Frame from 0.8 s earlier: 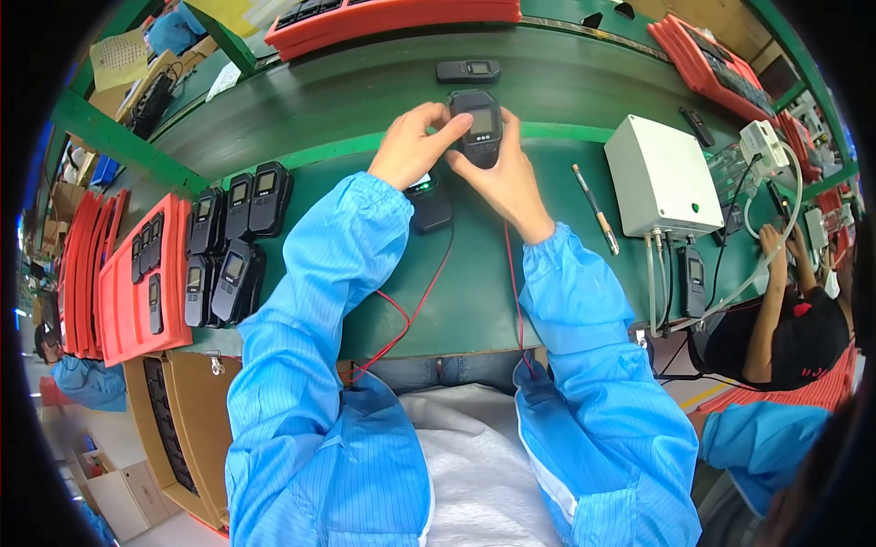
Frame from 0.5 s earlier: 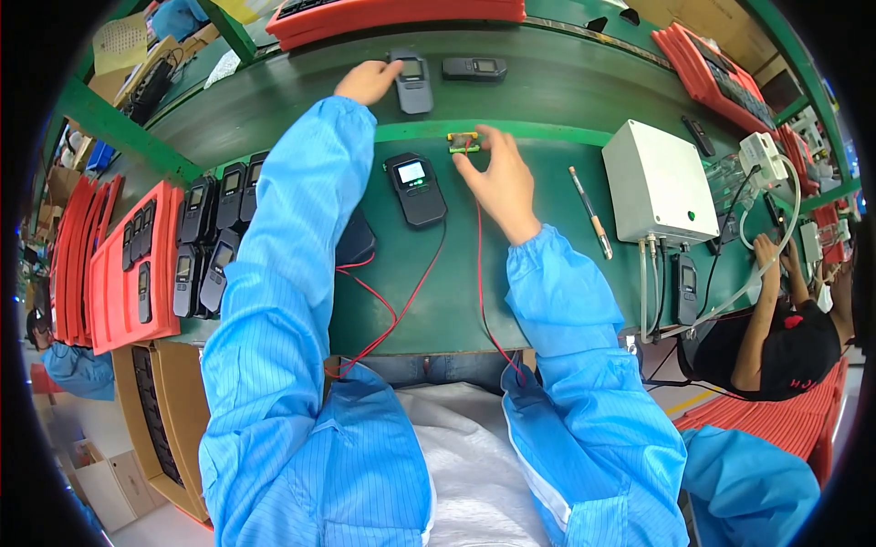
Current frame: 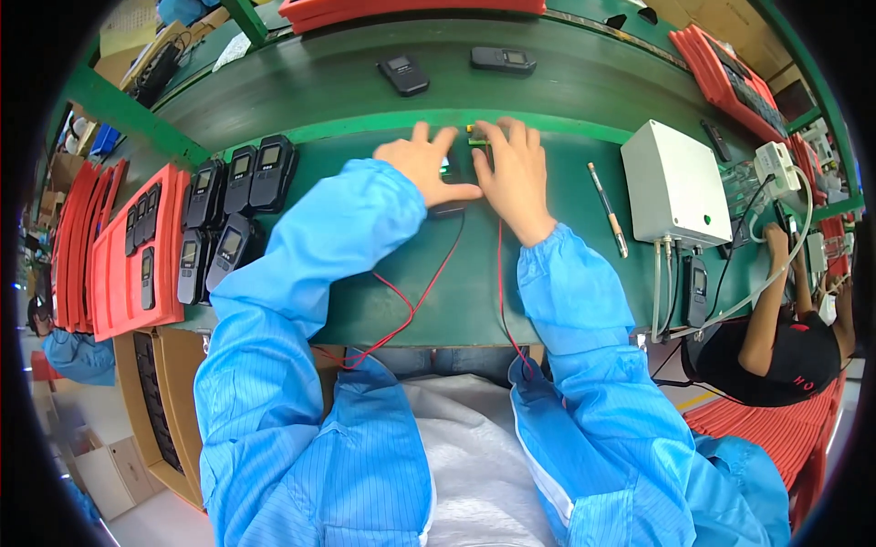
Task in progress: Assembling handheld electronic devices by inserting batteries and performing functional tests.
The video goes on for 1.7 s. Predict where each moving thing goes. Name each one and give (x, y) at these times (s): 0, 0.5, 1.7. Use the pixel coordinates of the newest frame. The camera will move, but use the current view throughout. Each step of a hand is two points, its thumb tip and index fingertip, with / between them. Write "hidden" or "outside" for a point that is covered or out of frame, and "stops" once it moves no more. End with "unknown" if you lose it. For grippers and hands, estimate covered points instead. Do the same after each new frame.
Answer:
black handheld device: (442, 189) (407, 121) (300, 94)
left hand: (467, 180)/(441, 129) (435, 159)/(390, 73) (300, 173)/(276, 142)
right hand: (482, 154)/(486, 125) (431, 165)/(416, 153) (445, 152)/(434, 152)

